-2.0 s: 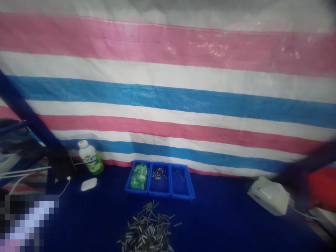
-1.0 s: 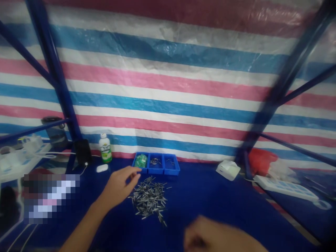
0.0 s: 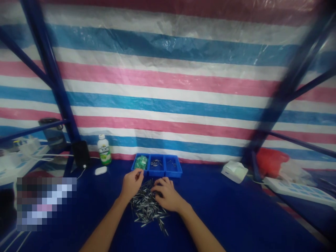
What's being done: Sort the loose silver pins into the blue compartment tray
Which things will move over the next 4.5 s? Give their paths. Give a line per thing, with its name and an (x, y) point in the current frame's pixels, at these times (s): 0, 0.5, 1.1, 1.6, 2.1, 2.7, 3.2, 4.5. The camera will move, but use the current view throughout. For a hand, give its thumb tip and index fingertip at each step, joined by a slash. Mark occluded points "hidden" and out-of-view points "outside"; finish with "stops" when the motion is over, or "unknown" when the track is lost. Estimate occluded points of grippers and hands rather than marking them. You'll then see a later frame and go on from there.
left hand: (143, 172)/(144, 174) (145, 173)/(146, 174) (150, 178)/(151, 179) (152, 180)/(151, 187) (148, 174)/(146, 181) (145, 172)/(144, 179) (146, 173)/(145, 181) (145, 181)/(148, 180)
right hand: (158, 195)/(151, 193) (154, 194)/(152, 195) (158, 184)/(155, 184) (156, 186)/(153, 184) (161, 175)/(160, 171) (165, 173)/(171, 182) (166, 171)/(170, 180) (157, 179)/(154, 179)

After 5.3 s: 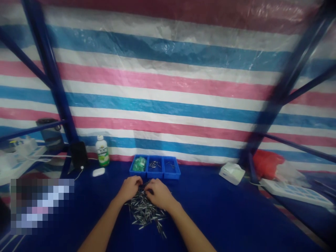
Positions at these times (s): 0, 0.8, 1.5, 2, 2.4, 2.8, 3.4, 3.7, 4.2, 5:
silver pin: hidden hidden hidden (151, 180) (148, 179) (149, 176) (162, 171) hidden hidden hidden
left hand: (137, 184)/(142, 185) (138, 182)/(143, 183) (140, 177)/(144, 180) (148, 179)/(148, 185) (149, 180)/(147, 187) (148, 178)/(147, 185) (142, 173)/(142, 180) (141, 179)/(141, 183) (137, 191)/(139, 191) (139, 190)/(141, 190)
right hand: (148, 193)/(145, 193) (146, 193)/(145, 195) (148, 189)/(146, 191) (153, 182)/(151, 179) (150, 185)/(147, 180) (154, 183)/(149, 176) (163, 170)/(163, 176) (160, 174)/(159, 177) (148, 189)/(146, 189) (150, 184)/(148, 186)

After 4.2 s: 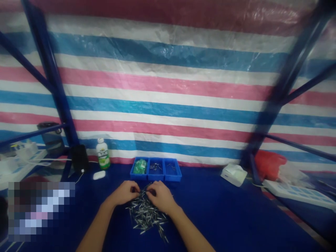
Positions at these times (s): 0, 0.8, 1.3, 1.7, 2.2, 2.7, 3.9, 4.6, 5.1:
silver pin: hidden hidden (148, 183) (159, 174) hidden hidden hidden hidden hidden
silver pin: hidden hidden hidden hidden hidden hidden (147, 185) (159, 178) hidden
left hand: (139, 193)/(140, 193) (140, 192)/(142, 192) (144, 182)/(143, 187) (144, 192)/(140, 194) (141, 195)/(143, 196) (141, 193)/(142, 195) (146, 183)/(146, 188) (140, 177)/(138, 184) (142, 188)/(142, 189)
right hand: (149, 191)/(148, 191) (152, 185)/(149, 187) (152, 180)/(151, 183) (161, 173)/(160, 177) (147, 195)/(145, 195) (149, 192)/(148, 193) (150, 186)/(147, 187) (162, 172)/(163, 180) (158, 177)/(157, 179)

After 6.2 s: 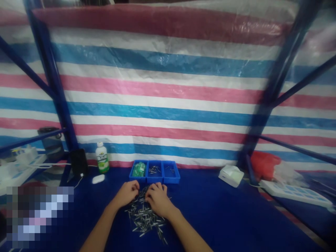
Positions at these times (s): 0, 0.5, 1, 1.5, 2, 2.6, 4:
silver pin: hidden (147, 187) (158, 179) hidden hidden hidden hidden
left hand: (136, 191)/(139, 191) (146, 187)/(145, 191) (141, 179)/(139, 186) (136, 192)/(138, 193) (135, 197)/(138, 198) (136, 198)/(138, 200) (141, 181)/(138, 189)
right hand: (149, 198)/(147, 198) (151, 187)/(148, 186) (158, 175)/(159, 187) (150, 191)/(149, 192) (144, 198)/(143, 198) (143, 200)/(143, 199) (161, 173)/(161, 172)

